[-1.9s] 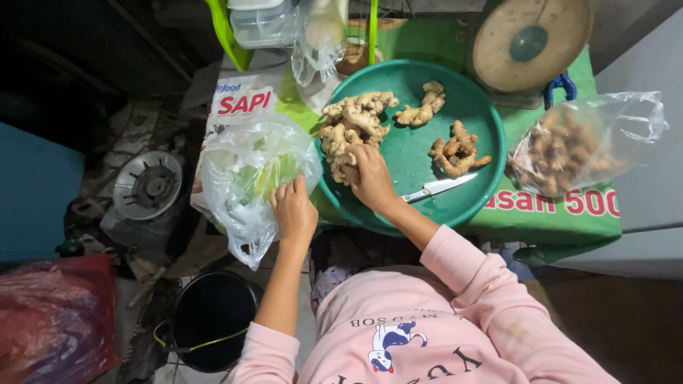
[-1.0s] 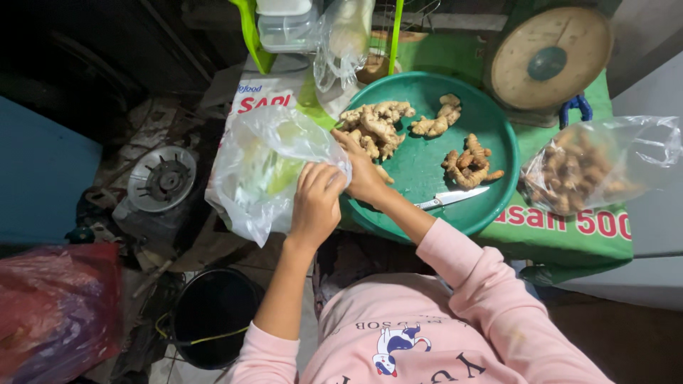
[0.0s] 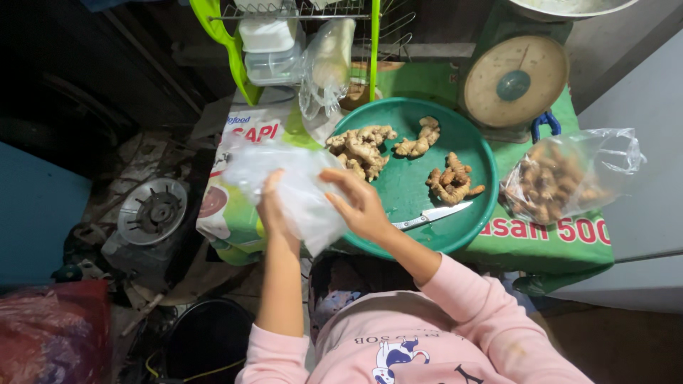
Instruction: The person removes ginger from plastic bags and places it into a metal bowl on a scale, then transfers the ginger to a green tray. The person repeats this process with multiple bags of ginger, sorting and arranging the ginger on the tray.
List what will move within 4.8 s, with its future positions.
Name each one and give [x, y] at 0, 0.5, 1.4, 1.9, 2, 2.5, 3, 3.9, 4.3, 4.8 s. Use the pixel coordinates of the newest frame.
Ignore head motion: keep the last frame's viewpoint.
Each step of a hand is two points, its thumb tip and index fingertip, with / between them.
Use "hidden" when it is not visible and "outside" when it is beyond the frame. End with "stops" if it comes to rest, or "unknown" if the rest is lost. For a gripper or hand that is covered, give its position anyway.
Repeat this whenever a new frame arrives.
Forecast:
whitish translucent plastic bag: [297, 190] [341, 188] [351, 178] [344, 184] [338, 182] [348, 60] [356, 56] [353, 62] stops
left hand: [282, 172]/[283, 165] [337, 190]/[352, 177] [345, 173]/[342, 166] [338, 175]/[336, 158] [326, 175]/[322, 148] [314, 201]/[299, 173] [312, 212]/[300, 173] [321, 208]/[298, 175] [302, 195]/[293, 175] [445, 180]/[450, 174]
right hand: [328, 202]/[326, 176] [334, 215]/[357, 167] [351, 186]/[348, 169] [350, 205]/[332, 173] [348, 189]/[331, 169] [349, 97]/[346, 75] [345, 99]/[351, 63] [371, 117]/[366, 92] [543, 145]/[557, 129] [595, 161]/[598, 162]

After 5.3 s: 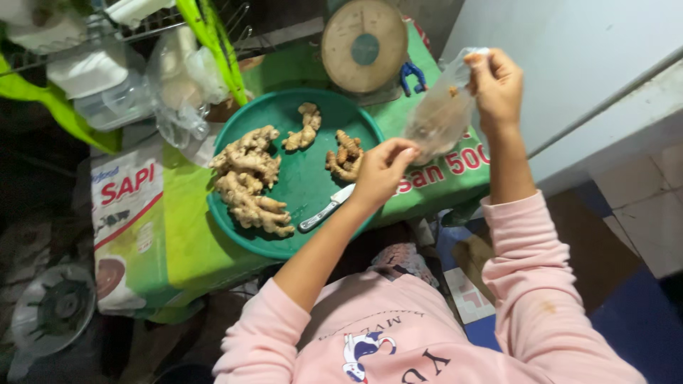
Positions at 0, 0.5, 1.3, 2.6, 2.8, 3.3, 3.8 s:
clear plastic bag of brown ginger roots: [443, 115] [405, 154] [333, 216] [319, 217] [321, 219] [318, 216] [309, 224]
left hand: [414, 152]/[420, 150] [403, 113]/[402, 81] [284, 238]/[293, 223] [323, 270]/[308, 229] [322, 269]/[309, 229] [313, 255]/[296, 216] [300, 246]/[285, 207]
right hand: [477, 55]/[468, 64] [453, 44]/[426, 54] [300, 278]/[284, 263] [321, 230]/[307, 201] [324, 224]/[311, 203] [318, 222]/[306, 207] [317, 215]/[298, 193]

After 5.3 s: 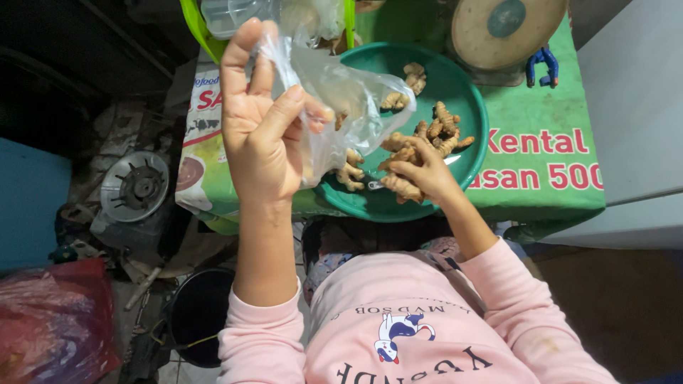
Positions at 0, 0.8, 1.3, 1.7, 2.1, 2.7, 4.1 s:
clear plastic bag of brown ginger roots: [336, 112] [329, 124] [298, 110] [257, 96] [263, 113] [262, 133] [257, 136]
handful of brown ginger roots: [401, 169] [387, 181] [381, 178] [379, 177] [379, 176] [376, 177] [404, 172]
left hand: [298, 95]/[255, 33] [286, 121]/[247, 65] [229, 94]/[169, 37] [201, 71]/[142, 26] [225, 100]/[179, 67] [248, 150]/[213, 122] [374, 195]/[373, 178]
right hand: [394, 164]/[396, 139] [383, 177]/[383, 151] [382, 179]/[383, 152] [380, 181]/[381, 153] [379, 180]/[380, 152] [375, 183]/[378, 154] [403, 184]/[414, 159]

